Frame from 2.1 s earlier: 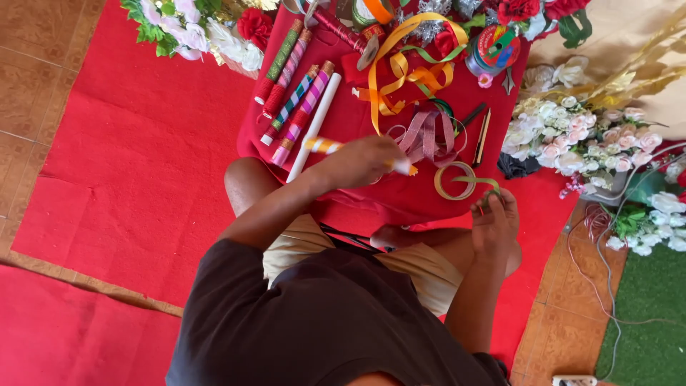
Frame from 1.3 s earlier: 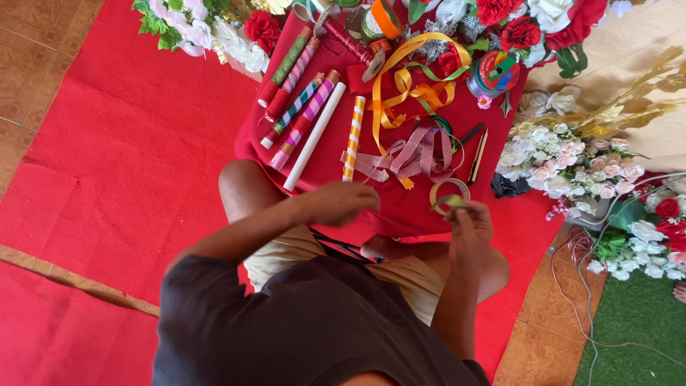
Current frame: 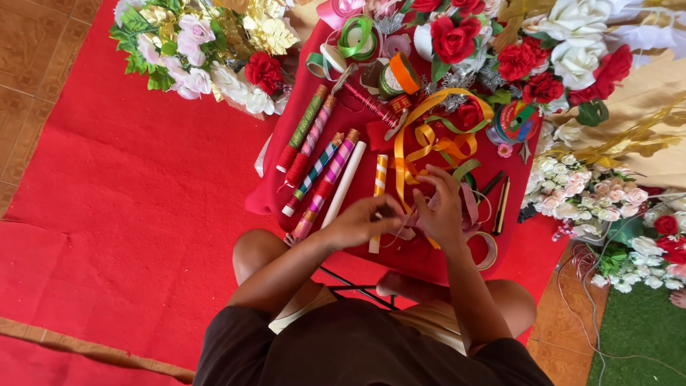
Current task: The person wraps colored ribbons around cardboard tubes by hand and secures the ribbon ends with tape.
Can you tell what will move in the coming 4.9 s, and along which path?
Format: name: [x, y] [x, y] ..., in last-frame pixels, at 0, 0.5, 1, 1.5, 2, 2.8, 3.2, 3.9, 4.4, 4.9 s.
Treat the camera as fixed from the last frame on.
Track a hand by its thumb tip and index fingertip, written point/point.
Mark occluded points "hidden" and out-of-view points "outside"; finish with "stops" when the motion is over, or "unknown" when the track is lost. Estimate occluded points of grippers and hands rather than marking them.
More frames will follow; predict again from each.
white tube with orange spiral stripes: [378, 199] [378, 199] [378, 205] [374, 197] [364, 199] [360, 209] stops
left hand: [398, 225]/[405, 214] [394, 206]/[396, 197] [387, 219]/[383, 205] [389, 213]/[373, 194] [377, 214]/[370, 198] [369, 225]/[371, 208] [375, 234]/[375, 215] [369, 224]/[370, 210] stops
right hand: [414, 188]/[419, 176] [376, 222]/[378, 214] [416, 268]/[416, 261] [437, 267]/[436, 262] [438, 270]/[437, 264] [423, 274]/[423, 271] [370, 262]/[372, 244] [479, 255]/[498, 236] [448, 268]/[449, 261] [443, 260]/[436, 255]

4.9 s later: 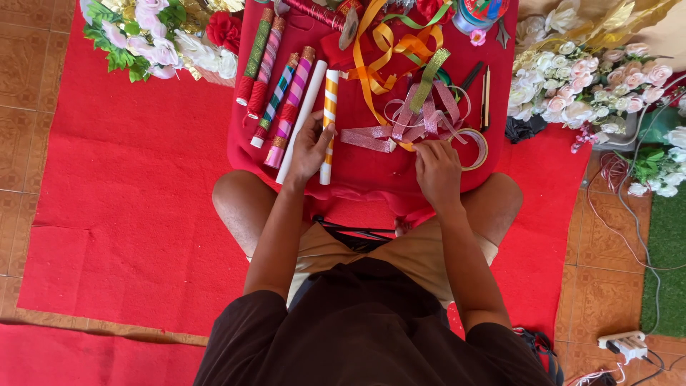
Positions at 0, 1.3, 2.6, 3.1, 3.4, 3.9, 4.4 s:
long orange satin ribbon: [384, 48] [381, 43] [378, 43] [374, 48] [371, 52] [366, 59] [370, 67]
right hand: [421, 154]/[412, 150] [351, 109]/[353, 98] [383, 5]/outside unknown

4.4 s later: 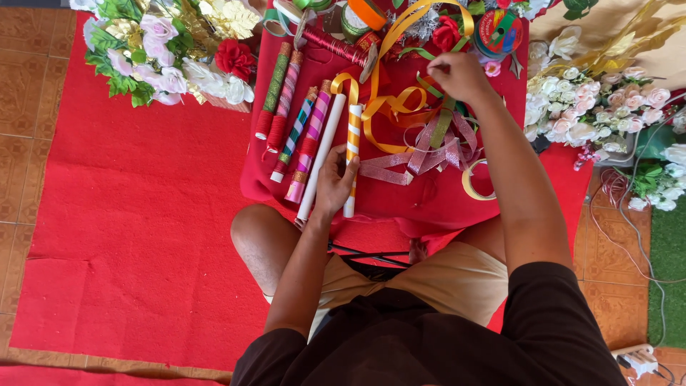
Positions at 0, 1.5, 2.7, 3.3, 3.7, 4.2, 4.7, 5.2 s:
white tube with orange spiral stripes: [353, 160] [352, 166] [351, 166] [350, 169] [380, 211] [420, 243] [423, 215] [388, 217]
gold-green glitter ribbon strip: [443, 122] [443, 122] [443, 122] [472, 148] [505, 202] [465, 254] [432, 211] [404, 176]
light green satin ribbon piece: [429, 87] hidden [469, 77] [519, 121] [590, 208] [504, 215] [536, 217] [506, 227]
light green satin ribbon piece: [420, 51] [439, 70] [419, 82] stops
left hand: [357, 158]/[355, 148] [357, 162]/[355, 154] [355, 163]/[352, 152] [352, 167]/[350, 155] [381, 216]/[386, 203] [456, 259]/[437, 225] [451, 228]/[436, 212] [411, 222]/[398, 215]
right hand: [431, 71]/[427, 70] [469, 43]/[462, 34] [484, 60]/[488, 44] [533, 130]/[545, 107] [602, 181]/[614, 184] [524, 211]/[530, 202] [566, 202]/[563, 201] [525, 223]/[528, 215]

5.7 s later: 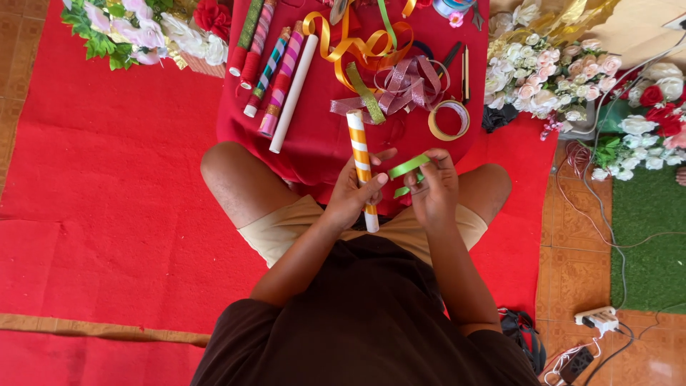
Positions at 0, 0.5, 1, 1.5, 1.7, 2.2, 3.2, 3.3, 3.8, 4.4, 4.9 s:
white tube with orange spiral stripes: [362, 169] [365, 183] [342, 183] [309, 178] [308, 178] [309, 176] [366, 205] [370, 203] [373, 210] [377, 214] [381, 210]
light green satin ribbon piece: [408, 168] [407, 177] [388, 186] [388, 191] [391, 190] [396, 186] [416, 209] [413, 210] [400, 212] [402, 210] [399, 190]
left hand: [385, 175]/[378, 164] [386, 184]/[380, 177] [359, 189]/[355, 176] [327, 191]/[322, 176] [325, 191]/[320, 176] [329, 187]/[322, 174] [368, 206]/[378, 181] [370, 208]/[380, 183] [374, 211]/[386, 193] [380, 218]/[388, 198] [387, 219]/[377, 181]
right hand: [422, 164]/[429, 156] [422, 175]/[427, 169] [414, 191]/[419, 178] [433, 196]/[439, 185] [439, 194]/[452, 176] [442, 190]/[462, 167] [416, 189]/[427, 168] [410, 189]/[419, 171] [396, 186]/[406, 175] [400, 188]/[403, 161] [400, 192]/[404, 168]

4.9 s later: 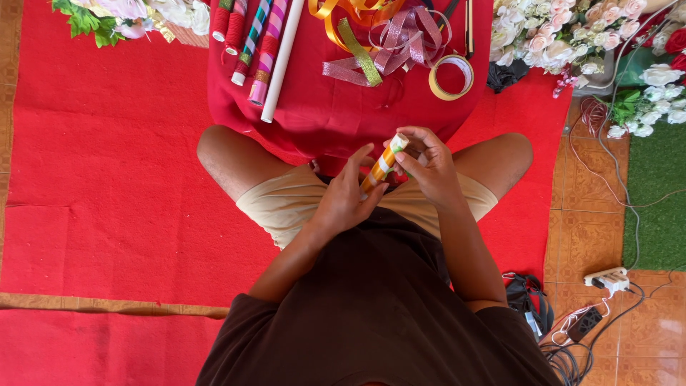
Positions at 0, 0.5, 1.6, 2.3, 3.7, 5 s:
white tube with orange spiral stripes: [376, 175] [370, 183] [368, 188] stops
light green satin ribbon piece: [396, 153] [395, 178] [389, 173] [383, 168] stops
left hand: [383, 184]/[370, 144] [380, 184]/[395, 154] [382, 184]/[387, 146] [379, 183]/[384, 145] [377, 183]/[375, 145] [379, 180]/[377, 141]

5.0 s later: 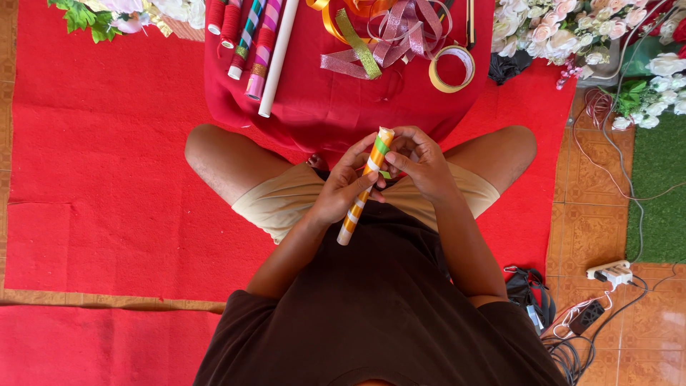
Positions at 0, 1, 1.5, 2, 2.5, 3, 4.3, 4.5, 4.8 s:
left hand: [377, 175]/[374, 134] [376, 171]/[373, 146] [381, 175]/[376, 153] [375, 170]/[375, 152] [377, 169]/[377, 151] [370, 165]/[370, 150] [381, 174]/[374, 155] stops
right hand: [387, 156]/[390, 131] [386, 157]/[390, 136] [387, 158]/[391, 137] [385, 156]/[390, 144] stops

